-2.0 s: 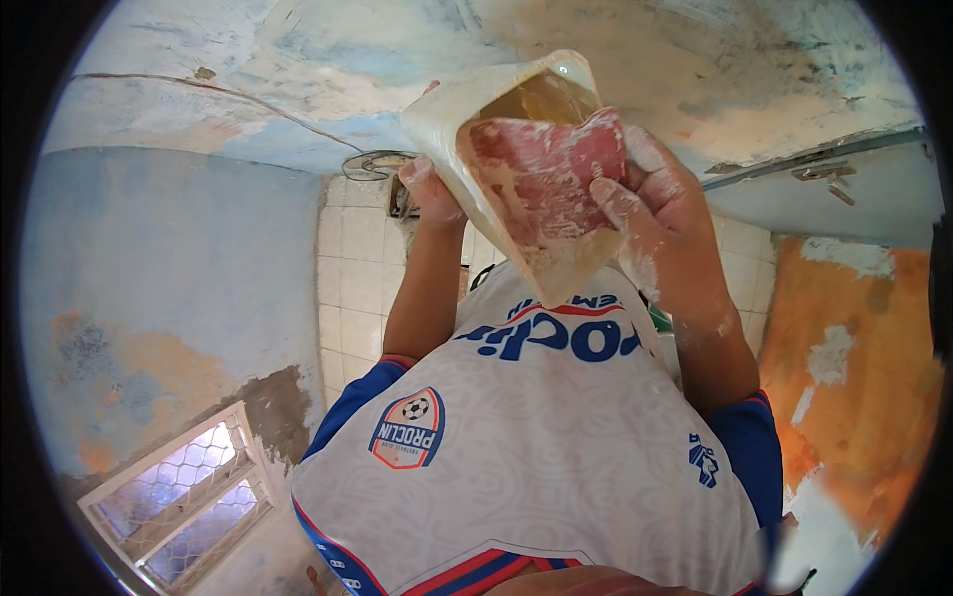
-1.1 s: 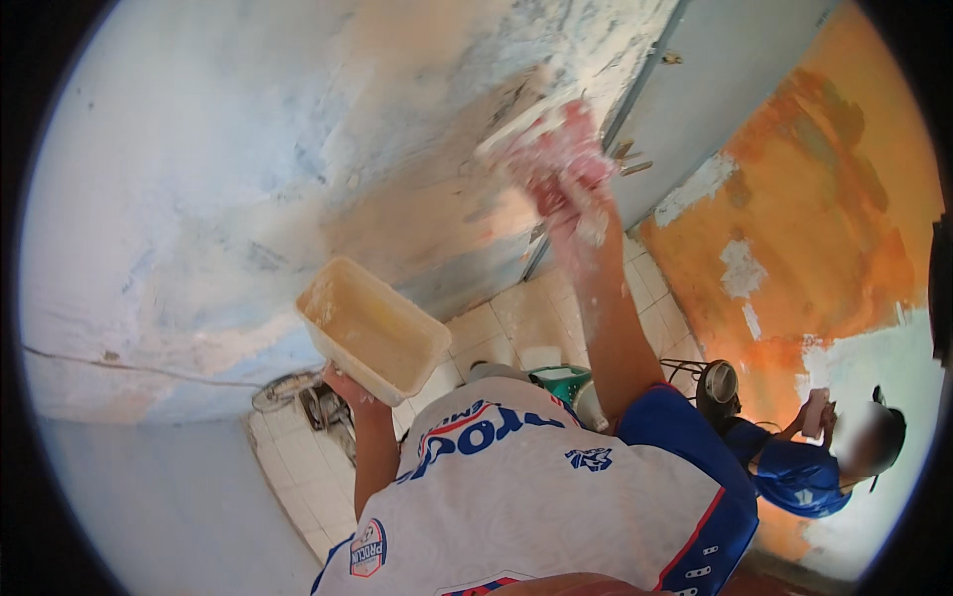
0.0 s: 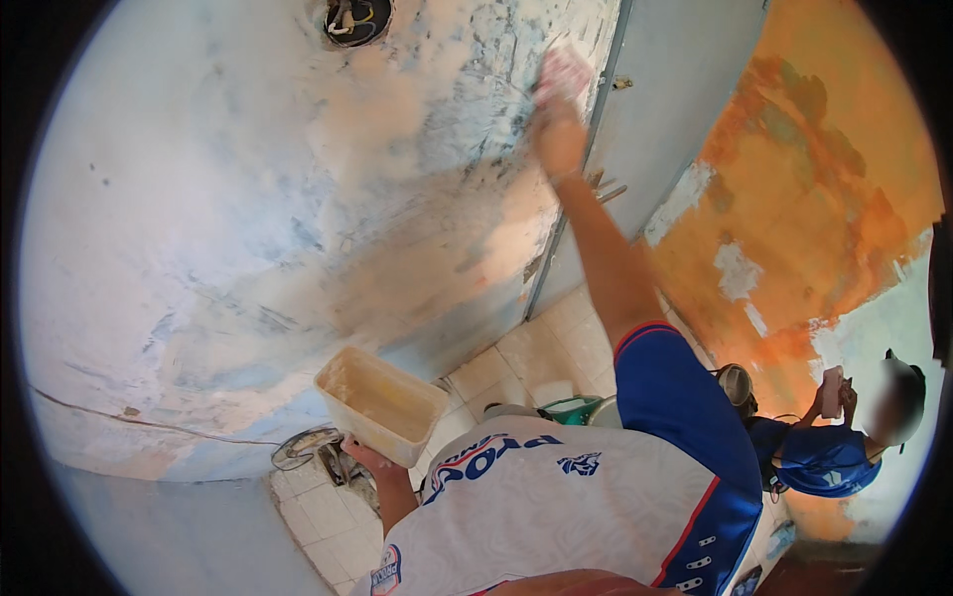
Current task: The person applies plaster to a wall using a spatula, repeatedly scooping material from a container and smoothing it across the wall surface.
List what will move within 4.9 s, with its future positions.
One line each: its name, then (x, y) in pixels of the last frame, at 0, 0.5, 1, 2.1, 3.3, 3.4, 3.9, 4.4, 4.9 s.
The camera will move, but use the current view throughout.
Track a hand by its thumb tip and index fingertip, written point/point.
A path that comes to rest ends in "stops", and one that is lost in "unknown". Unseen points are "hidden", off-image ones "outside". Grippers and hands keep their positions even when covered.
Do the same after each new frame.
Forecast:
cream plastic plaster tub: (381, 404) (389, 400) (379, 408) (376, 410) (369, 421) (369, 426) (378, 414) (376, 425) (378, 416)
red plastic spatula: (563, 76) (565, 78) (579, 97) (577, 78) (593, 67) (569, 75) (559, 89) (549, 90) (530, 121)
left hand: (349, 430)/(359, 400) (355, 428)/(366, 399) (352, 434)/(360, 405) (349, 434)/(356, 404) (350, 448)/(357, 419) (350, 452)/(356, 423) (354, 440)/(361, 411) (354, 449)/(358, 420) (355, 440)/(363, 409)
right hand: (549, 119)/(554, 92) (563, 111)/(564, 82) (575, 128)/(573, 98) (567, 101)/(560, 66) (576, 90)/(581, 56) (558, 97)/(558, 66) (552, 111)/(544, 81) (540, 111)/(536, 86) (526, 140)/(523, 121)

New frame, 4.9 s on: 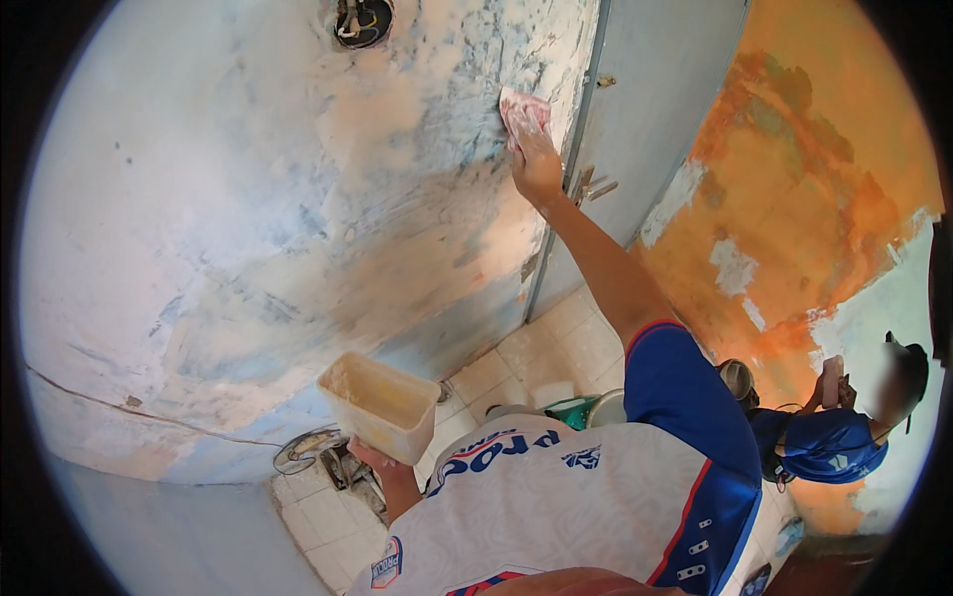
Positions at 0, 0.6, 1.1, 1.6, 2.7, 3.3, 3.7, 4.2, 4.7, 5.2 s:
cream plastic plaster tub: (380, 407) (382, 398) (382, 376) (400, 357) (393, 365) (403, 355) (391, 365) (391, 352) (403, 346) (399, 338)
red plastic spatula: (526, 115) (543, 97) (511, 148) (485, 165) (495, 167) (482, 167) (474, 147) (488, 145) (492, 148) (509, 152)
left hand: (356, 430)/(365, 400) (355, 422)/(364, 393) (352, 400)/(363, 373) (367, 376)/(381, 351) (364, 387)/(375, 360) (369, 378)/(381, 354) (367, 389)/(377, 365) (360, 376)/(374, 351) (368, 369)/(381, 346) (357, 367)/(367, 339)
right hand: (523, 133)/(519, 115) (539, 117)/(536, 90) (524, 164)/(512, 141) (502, 179)/(496, 157) (515, 189)/(509, 166) (487, 195)/(484, 169) (476, 178)/(469, 152) (489, 177)/(482, 144) (506, 174)/(501, 155) (540, 154)/(530, 133)

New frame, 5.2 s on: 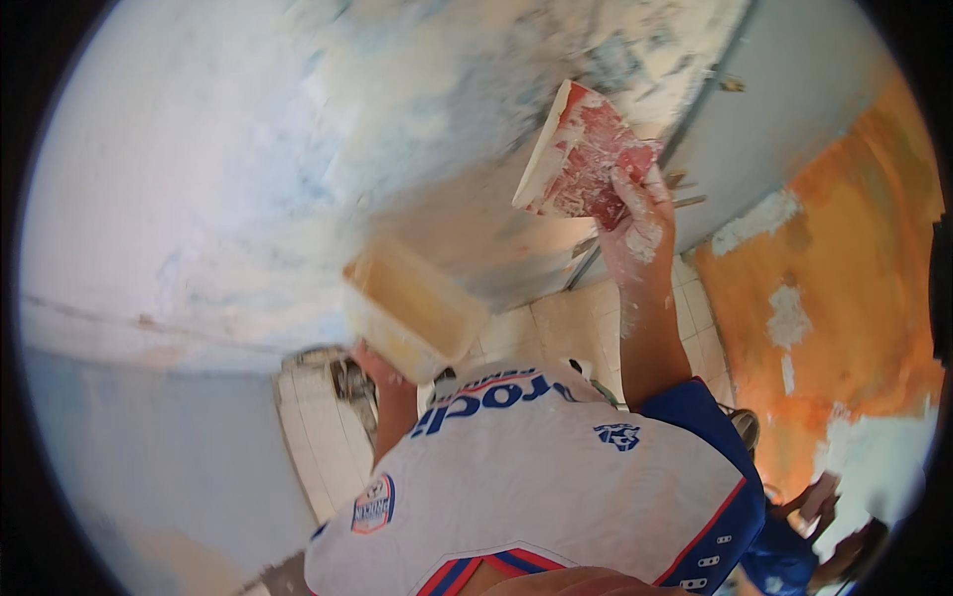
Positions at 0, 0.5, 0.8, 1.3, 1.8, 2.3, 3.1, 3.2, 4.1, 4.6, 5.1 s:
cream plastic plaster tub: (412, 310) (375, 286) (360, 287) (331, 315) (344, 313) (384, 320) (389, 332) (389, 338) (404, 331) stops
red plastic spatula: (581, 156) (432, 284) (460, 267) (455, 302) (436, 300) (497, 232) (628, 110) (686, 116) (557, 163) (571, 123) (633, 79)
left hand: (361, 332)/(378, 302) (330, 326)/(304, 298) (316, 342)/(299, 316) (284, 403)/(276, 337) (296, 383)/(291, 326) (323, 372)/(332, 329) (340, 360)/(352, 328) (342, 364)/(352, 332) (357, 360)/(370, 331) stops
right hand: (621, 174)/(616, 138) (466, 287)/(444, 266) (500, 265)/(481, 239) (471, 274)/(431, 247) (438, 265)/(402, 250) (529, 209)/(505, 174) (625, 148)/(623, 114) (664, 133)/(670, 99) (574, 189)/(565, 159) (585, 164)/(567, 119) (650, 109)/(642, 72)

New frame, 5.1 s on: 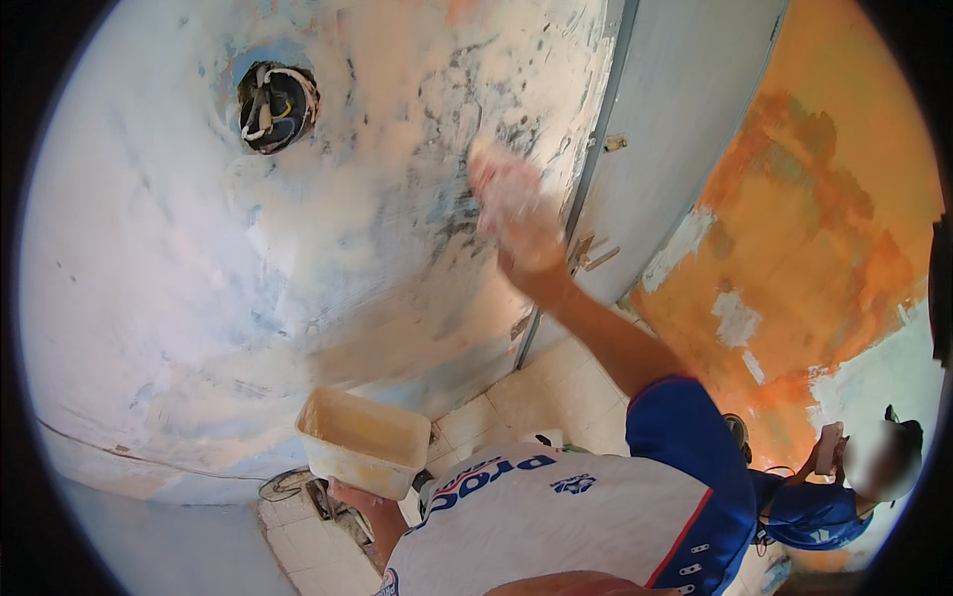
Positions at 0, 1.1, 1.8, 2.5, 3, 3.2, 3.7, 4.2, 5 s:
cream plastic plaster tub: (363, 441) (369, 440) (379, 449) (373, 455) (354, 478) (357, 478) (369, 467) (387, 452) (375, 452)
red plastic spatula: (503, 182) (525, 164) (544, 128) (529, 176) (539, 120) (526, 235) (513, 218) (582, 113) (564, 155)
left hand: (330, 470)/(338, 442) (326, 471)/(337, 440) (329, 472)/(346, 443) (327, 479)/(342, 453) (314, 501)/(329, 478) (314, 499)/(330, 476) (326, 489)/(340, 465) (334, 471)/(352, 446) (325, 473)/(342, 447)
right hand: (523, 203)/(508, 175) (525, 203)/(513, 166) (573, 161)/(550, 130) (558, 203)/(536, 174) (544, 158)/(537, 136) (541, 251)/(531, 227) (522, 246)/(518, 230) (573, 150)/(572, 128) (555, 173)/(563, 147)

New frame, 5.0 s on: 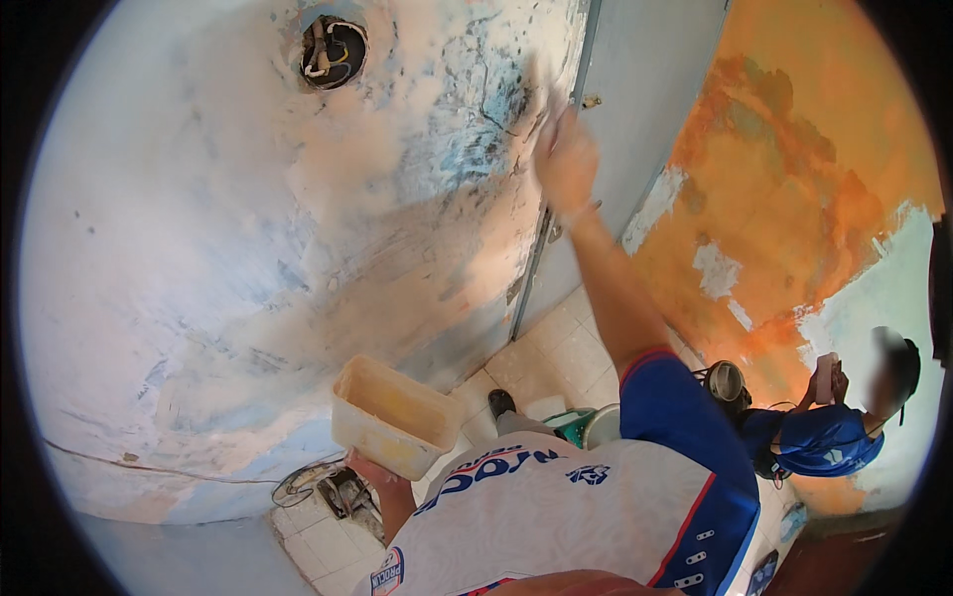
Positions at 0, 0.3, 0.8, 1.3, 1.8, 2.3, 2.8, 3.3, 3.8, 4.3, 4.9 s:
cream plastic plaster tub: (396, 416) (397, 414) (403, 426) (400, 418) (394, 425) (399, 422) (395, 434) (387, 443) (383, 434) hidden hidden
red plastic spatula: (552, 107) (525, 73) (532, 65) (487, 150) (511, 158) (540, 131) (567, 99) (528, 155) (430, 320) (388, 370) (335, 448)
left hand: (347, 445)/(362, 416) (351, 440)/(368, 415) (356, 456)/(372, 426) (358, 442)/(371, 414) (351, 450)/(365, 423) (355, 449)/(367, 422) (351, 463)/(360, 435) (349, 475)/(354, 445) (346, 466)/(349, 435) unknown
right hand: (547, 122)/(551, 101) (518, 99)/(527, 86) (530, 93)/(531, 82) (493, 182)/(495, 167) (509, 194)/(509, 174) (539, 170)/(541, 155) (559, 130)/(567, 105) (528, 178)/(529, 161) (445, 327)/(436, 309) (431, 368)/(408, 338) (376, 434)/(334, 430)

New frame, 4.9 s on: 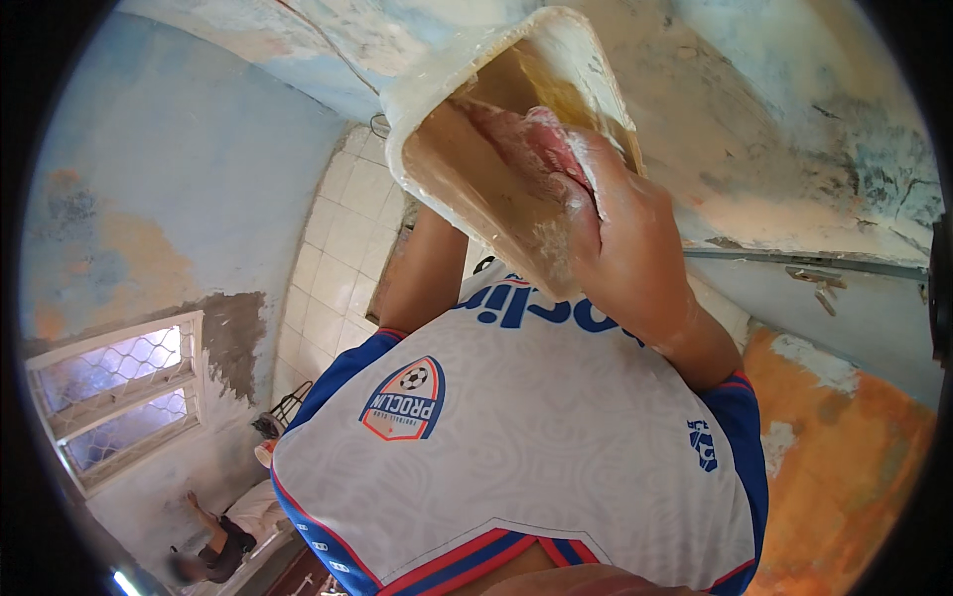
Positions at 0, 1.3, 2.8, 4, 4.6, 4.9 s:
cream plastic plaster tub: hidden hidden (548, 158) (569, 180) (532, 190) (532, 195)
red plastic spatula: (533, 149) (593, 144) (837, 190) (867, 185) (757, 141) (872, 190)
right hand: (585, 193)/(559, 137) (646, 159)/(634, 118) (804, 199)/(843, 197) (823, 187)/(853, 187) (735, 158)/(764, 140) (814, 179)/(838, 176)

